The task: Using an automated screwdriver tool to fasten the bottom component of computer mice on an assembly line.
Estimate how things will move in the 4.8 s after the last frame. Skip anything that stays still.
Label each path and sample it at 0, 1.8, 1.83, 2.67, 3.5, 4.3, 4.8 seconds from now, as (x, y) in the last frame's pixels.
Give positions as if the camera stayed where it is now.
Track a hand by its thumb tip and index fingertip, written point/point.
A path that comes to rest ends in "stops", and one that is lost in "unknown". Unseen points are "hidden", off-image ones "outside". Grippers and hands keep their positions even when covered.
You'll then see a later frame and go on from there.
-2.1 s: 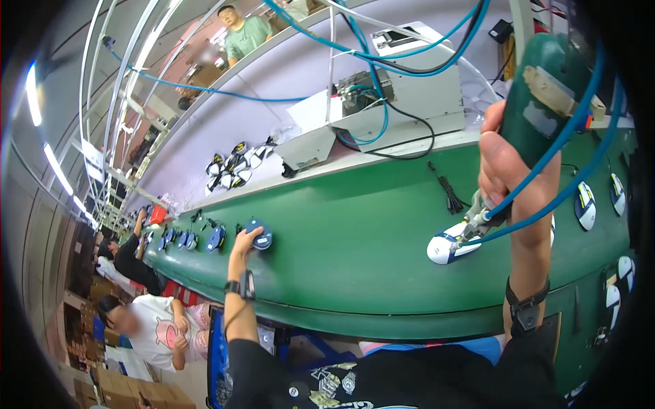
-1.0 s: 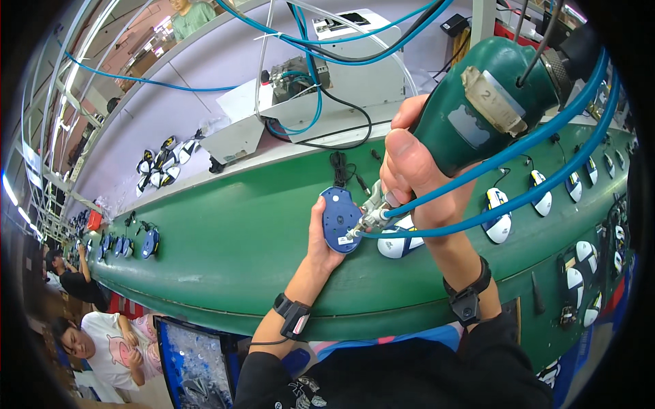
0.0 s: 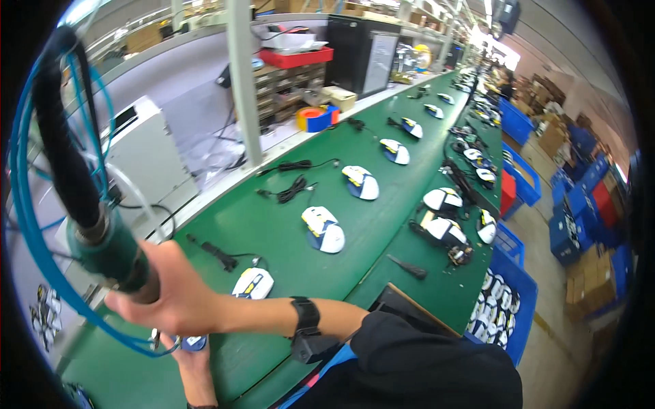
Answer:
green pneumatic screwdriver: (125, 268) (114, 232) (115, 234) (330, 166) stops
blue and white wired mouse: (193, 340) (192, 328) (190, 330) (206, 303) (192, 313) (191, 322) (198, 311)
left hand: (156, 318)/(174, 301) (160, 317)/(180, 301) (160, 317)/(181, 302) (172, 295)/(199, 284) (160, 301)/(188, 292) (159, 311)/(186, 300) (169, 302)/(198, 293)
right hand: (114, 299)/(116, 273) (111, 270)/(128, 145) (114, 277)/(117, 186) (529, 205)/(475, 235) (478, 117)/(451, 90) (503, 156)/(479, 126) (446, 148)/(427, 99)

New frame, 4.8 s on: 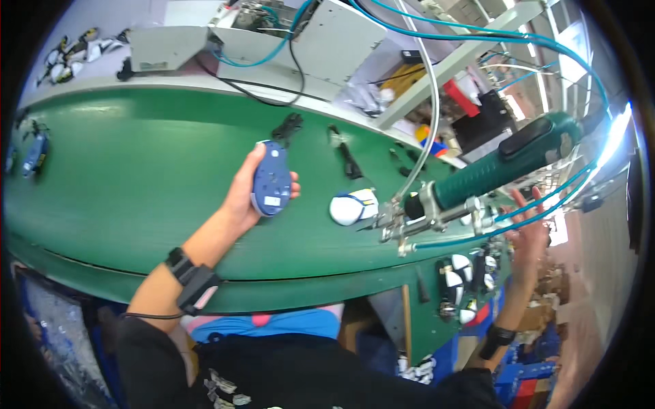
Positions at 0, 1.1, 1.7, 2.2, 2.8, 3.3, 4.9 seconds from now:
green pneumatic screwdriver: (486, 174) (425, 106) (420, 82) (506, 93) (398, 91) (400, 100) hidden
right hand: (518, 223)/(521, 195) (474, 65)/(435, 38) (432, 35)/(418, 32) (528, 89)/(517, 67) (422, 30)/(416, 33) (417, 50)/(410, 55) unknown

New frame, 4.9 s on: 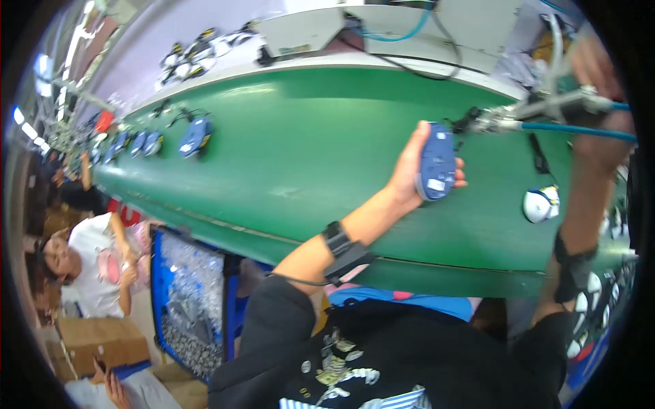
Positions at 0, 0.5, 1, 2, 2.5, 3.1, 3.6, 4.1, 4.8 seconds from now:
green pneumatic screwdriver: hidden (543, 72) (552, 76) (562, 129) (542, 126) (569, 156) (544, 165) hidden hidden
blue and white wired mouse: (437, 162) (432, 162) (431, 162) (430, 162) (434, 163) (417, 150) (421, 155) (443, 159) (475, 195)
blue and white wired mouse: (195, 136) (195, 136) (195, 136) (195, 136) (195, 136) (195, 136) (195, 136) (195, 136) (216, 138)

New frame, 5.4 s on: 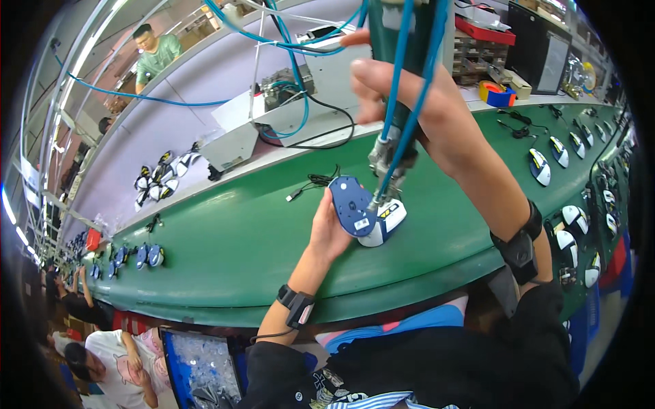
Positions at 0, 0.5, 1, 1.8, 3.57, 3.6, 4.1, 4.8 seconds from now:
green pneumatic screwdriver: (401, 72) (329, 109) (332, 119) (331, 112) (341, 127) (347, 125) (352, 132) (343, 141)
blue and white wired mouse: (352, 206) (327, 209) (331, 210) (329, 211) (332, 213) (335, 213) (332, 214) (331, 218)
left hand: (330, 190)/(353, 181) (311, 191)/(344, 190) (310, 193)/(344, 195) (306, 193)/(340, 197) (311, 194)/(347, 201) (312, 195)/(347, 202) (304, 196)/(338, 197) (302, 198)/(334, 191)
right hand: (354, 61)/(349, 55) (298, 65)/(306, 77) (304, 70)/(305, 86) (299, 77)/(302, 92) (312, 98)/(316, 105) (314, 103)/(318, 108) (313, 93)/(309, 99) (306, 134)/(296, 132)

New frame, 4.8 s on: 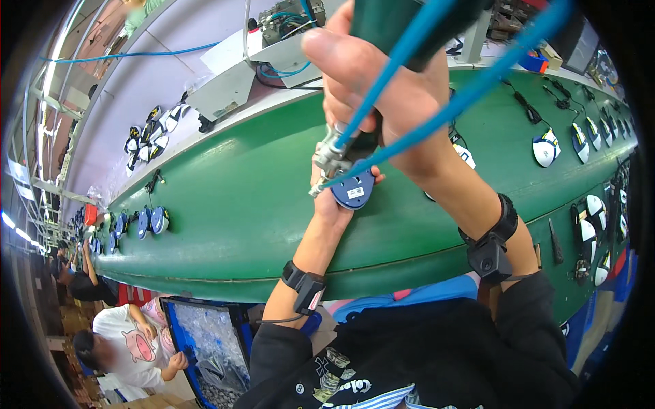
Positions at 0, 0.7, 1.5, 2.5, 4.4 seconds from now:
green pneumatic screwdriver: (387, 72) (452, 37) (457, 43) (465, 67) (364, 56)
blue and white wired mouse: (352, 183) (343, 170) stops
right hand: (324, 55)/(305, 56) outside (359, 35)/(367, 39) (356, 70)/(353, 62) (592, 137)/(581, 101)

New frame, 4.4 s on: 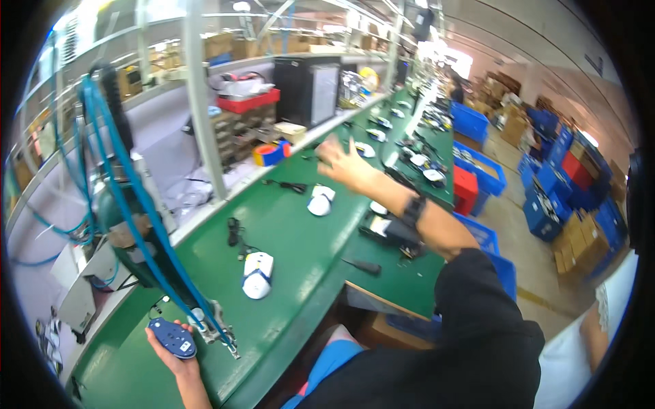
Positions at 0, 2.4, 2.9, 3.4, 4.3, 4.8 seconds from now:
green pneumatic screwdriver: (143, 245) (143, 245) (157, 245) (182, 243) (162, 246) (152, 237)
blue and white wired mouse: (172, 337) (197, 302) stops
blue and white wired mouse: hidden outside (146, 338) (146, 318) (186, 283) (178, 287)
left hand: (144, 330)/(162, 320) (117, 368)/(111, 370) (145, 302)/(157, 292) (147, 306)/(163, 290) (149, 311)/(173, 302) (150, 316)/(174, 307)

